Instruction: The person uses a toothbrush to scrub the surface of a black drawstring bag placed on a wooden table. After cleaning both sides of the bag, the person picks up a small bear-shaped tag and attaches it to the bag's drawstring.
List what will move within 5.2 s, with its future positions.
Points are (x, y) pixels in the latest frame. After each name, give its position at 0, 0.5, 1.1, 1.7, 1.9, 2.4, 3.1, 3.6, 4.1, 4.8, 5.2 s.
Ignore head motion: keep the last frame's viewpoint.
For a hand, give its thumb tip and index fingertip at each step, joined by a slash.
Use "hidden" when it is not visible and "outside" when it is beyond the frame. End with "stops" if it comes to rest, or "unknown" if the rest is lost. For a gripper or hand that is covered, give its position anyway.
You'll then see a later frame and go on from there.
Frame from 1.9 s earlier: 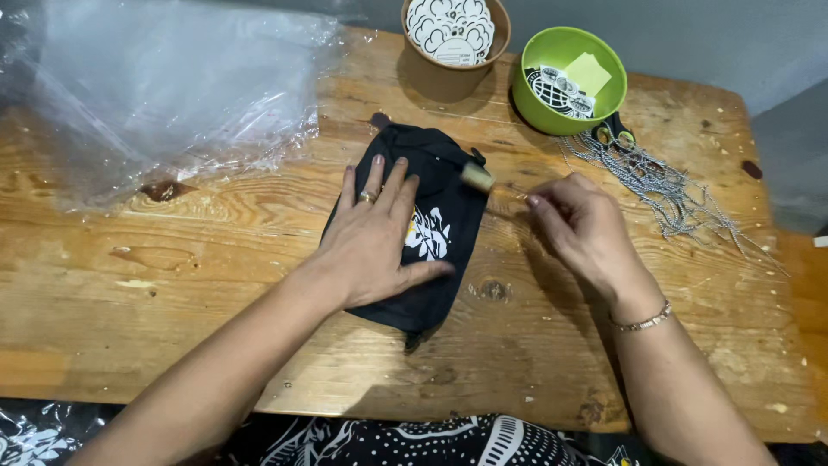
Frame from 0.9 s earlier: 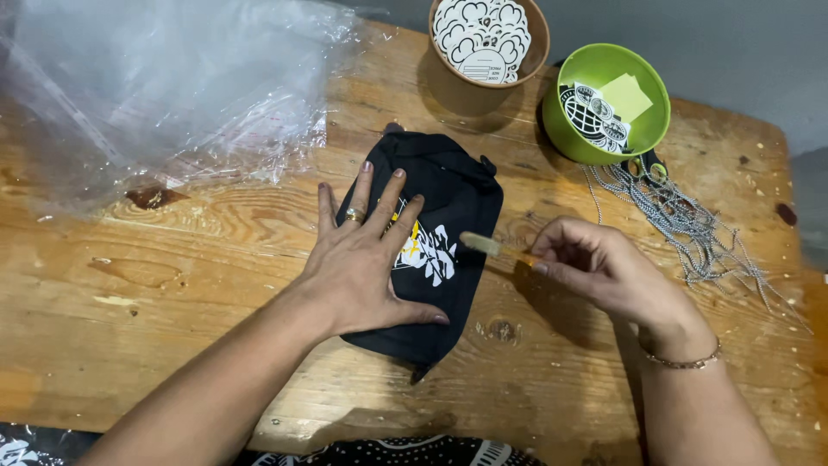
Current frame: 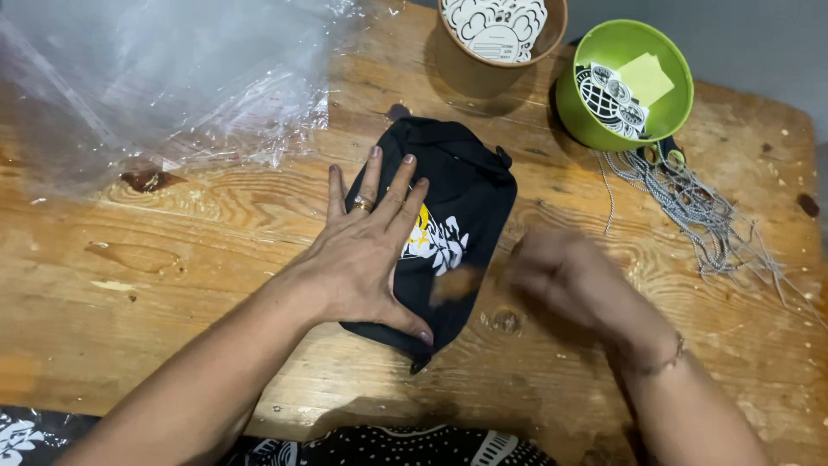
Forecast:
black pouch with yellow and white print: (426, 237) (426, 238) (430, 240) (476, 231) (506, 220) (476, 234) (462, 240) (468, 240) (470, 240) (470, 234) (470, 230)
orange toothbrush: (484, 274) (547, 201) (477, 301) (568, 180) (519, 206) (507, 255) (481, 211) (439, 246) (452, 237) (584, 200) (582, 180)
left hand: (431, 345)/(424, 181) (432, 346)/(426, 183) (433, 350)/(428, 183) (452, 334)/(433, 164) (464, 288)/(411, 153) (430, 275)/(433, 170) (457, 282)/(386, 142) (452, 279)/(384, 144) (459, 281)/(391, 147) (454, 270)/(419, 166) (453, 263)/(405, 165)
right hand: (505, 276)/(502, 281) (559, 217)/(561, 212) (489, 304)/(486, 294) (581, 206)/(580, 187) (553, 233)/(534, 205) (529, 283)/(529, 284) (514, 257)/(482, 215) (484, 282)/(452, 244) (501, 280)/(468, 239) (601, 225)/(587, 206) (597, 208)/(596, 186)

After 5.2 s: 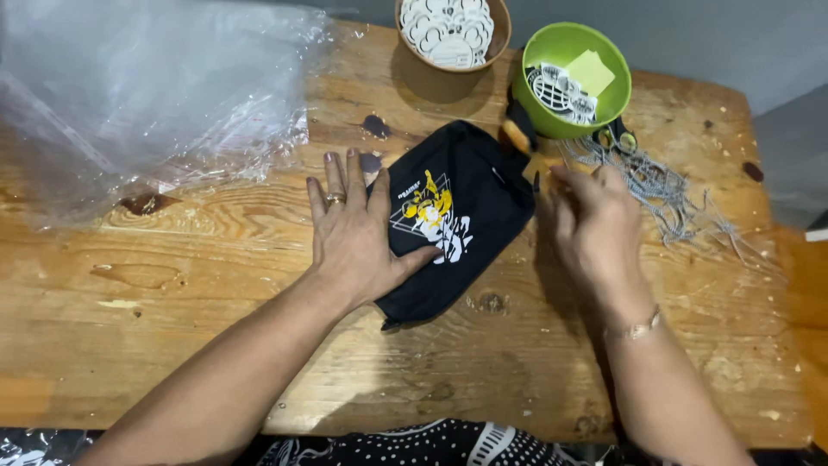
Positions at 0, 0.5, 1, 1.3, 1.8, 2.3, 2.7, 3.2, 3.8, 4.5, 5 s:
black pouch with yellow and white print: (449, 221) (448, 230) (441, 249) (448, 250) (430, 252) (386, 234) (378, 230) (382, 228) (397, 236) (382, 225) (390, 228)
orange toothbrush: (543, 164) (460, 206) (491, 195) (561, 212) (542, 205) (501, 221) (479, 201) (492, 203) (466, 222) (518, 235) (495, 281)
left hand: (437, 253)/(384, 167) (442, 269)/(379, 159) (432, 283)/(426, 183) (432, 276)/(421, 190) (412, 280)/(414, 187) (461, 284)/(423, 200) (459, 276)/(447, 208) (458, 277)/(449, 211) (464, 295)/(466, 233) (449, 286)/(426, 275) (441, 299)/(420, 283)
right hand: (559, 188)/(556, 169) (488, 230)/(464, 204) (518, 216)/(502, 190) (565, 228)/(566, 218) (577, 234)/(562, 209) (526, 252)/(517, 225) (501, 240)/(487, 200) (510, 228)/(506, 210) (492, 235)/(483, 222) (549, 237)/(547, 238) (523, 281)/(518, 269)

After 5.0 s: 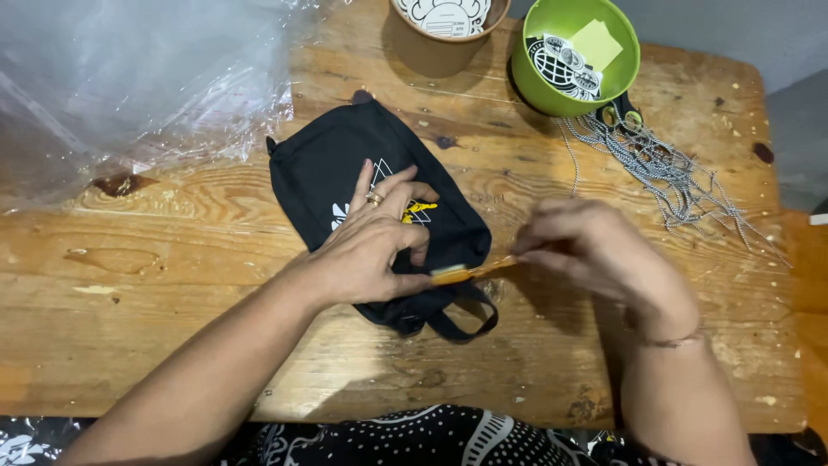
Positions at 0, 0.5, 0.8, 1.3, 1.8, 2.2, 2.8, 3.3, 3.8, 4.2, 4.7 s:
black pouch with yellow and white print: (379, 211) (383, 210) (386, 214) (389, 219) (394, 226) (396, 227) (403, 230) (414, 231) (415, 248) (415, 249) (409, 250)
orange toothbrush: (489, 267) (527, 236) (512, 249) (532, 213) (504, 238) (499, 233) (529, 169) (496, 163) (497, 187) stops
left hand: (433, 285)/(411, 268) (435, 288)/(412, 267) (436, 290)/(413, 268) (436, 292)/(413, 271) (434, 304)/(413, 280) (431, 312)/(413, 273) (457, 258)/(422, 238) (451, 253)/(383, 145) (439, 289)/(413, 157) (435, 291)/(416, 159) (426, 291)/(413, 159)
right hand: (518, 267)/(513, 254) (563, 229)/(548, 227) (539, 248)/(533, 249) (568, 218)/(563, 218) (535, 236)/(526, 231) (520, 234)/(516, 226) (552, 183)/(548, 183) (527, 179)/(507, 165) (539, 209)/(522, 197) (529, 198)/(518, 188) (532, 204)/(517, 193)

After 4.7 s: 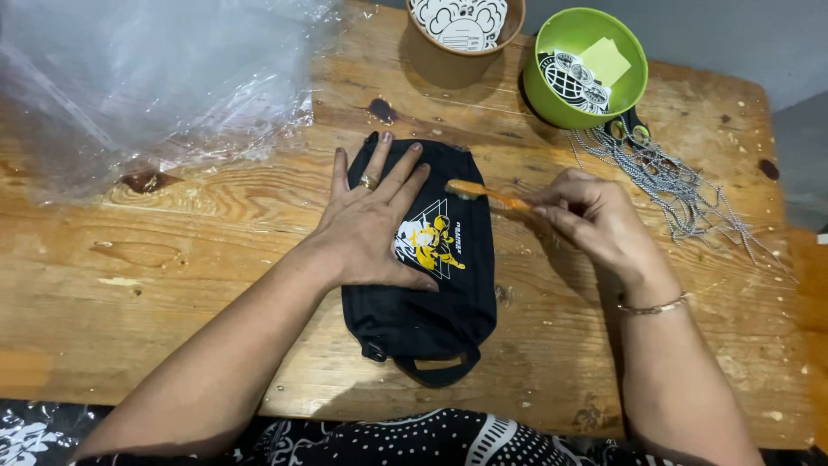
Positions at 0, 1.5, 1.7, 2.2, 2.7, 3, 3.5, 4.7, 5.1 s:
orange toothbrush: (506, 199) (523, 224) (582, 187) (496, 182) (464, 250) (480, 254) (533, 207) (490, 186) (512, 168)
left hand: (435, 294)/(426, 165) (452, 254)/(419, 156) (451, 251)/(416, 153) (452, 277)/(406, 130) (451, 280)/(407, 129) (451, 281)/(415, 134) (444, 286)/(421, 143) (460, 265)/(400, 116) (449, 273)/(388, 134)
right hand: (540, 212)/(526, 201) (538, 241)/(528, 231) (610, 209)/(598, 189) (527, 199)/(515, 183) (488, 254)/(473, 247) (511, 259)/(496, 248) (567, 218)/(560, 211) (526, 204)/(518, 189) (544, 192)/(540, 177)

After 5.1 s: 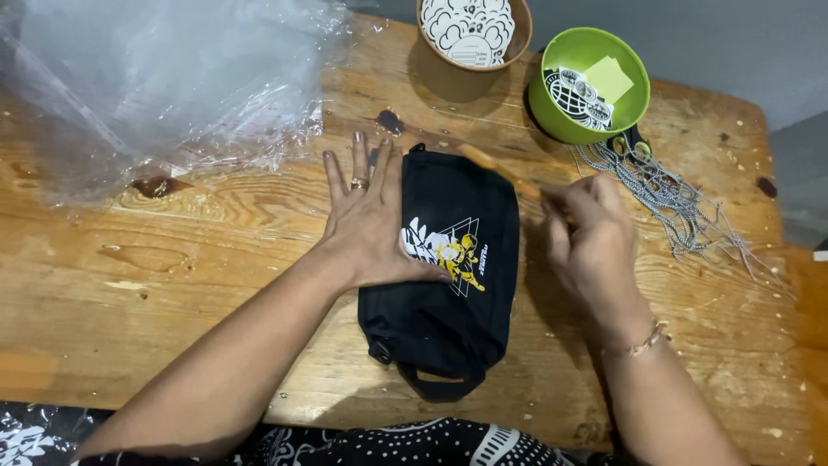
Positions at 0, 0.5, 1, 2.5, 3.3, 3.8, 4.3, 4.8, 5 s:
black pouch with yellow and white print: (440, 264) (441, 266) (443, 265) (467, 261) (452, 210) (453, 216) (452, 219) (453, 229) (452, 231)
orange toothbrush: (517, 181) (464, 204) (501, 193) (542, 201) (541, 195) (538, 190) (545, 183) (496, 195) (509, 183)
left hand: (453, 283)/(396, 145) (455, 283)/(398, 148) (452, 283)/(399, 149) (417, 193)/(415, 145) (463, 260)/(452, 205) (471, 279)/(453, 218) (484, 295)/(453, 220) (436, 250)/(429, 238) (426, 246)/(425, 233)
right hand: (549, 205)/(546, 190) (499, 223)/(489, 206) (529, 208)/(526, 212) (557, 226)/(565, 207) (577, 218)/(576, 211) (571, 218)/(571, 211) (571, 215)/(575, 206) (529, 220)/(525, 220) (540, 221)/(536, 209)

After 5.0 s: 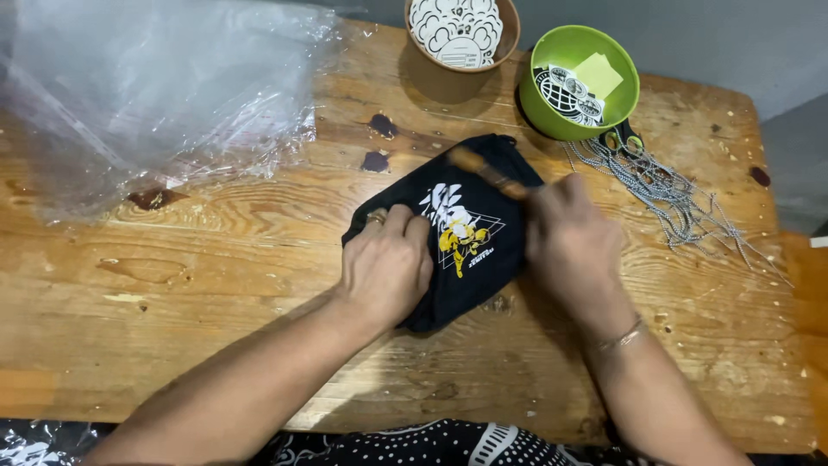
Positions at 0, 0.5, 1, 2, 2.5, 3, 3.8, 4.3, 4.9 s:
orange toothbrush: (502, 183) (516, 186) (470, 219) (469, 214) (468, 211) (468, 208) (501, 201) (519, 195) (519, 194)
left hand: (422, 248)/(420, 235) (423, 249)/(413, 207) (424, 253)/(413, 213) (424, 248)/(426, 204) (426, 250)/(428, 206) (428, 251)/(428, 206) (427, 245)/(425, 205) (428, 245)/(425, 204) (431, 226)/(415, 210)
right hand: (534, 218)/(530, 207) (543, 223)/(542, 211) (503, 252)/(494, 236) (500, 245)/(497, 237) (560, 193)/(562, 189) (498, 238)/(493, 226) (527, 229)/(521, 222) (548, 227)/(545, 214) (541, 222)/(544, 217)

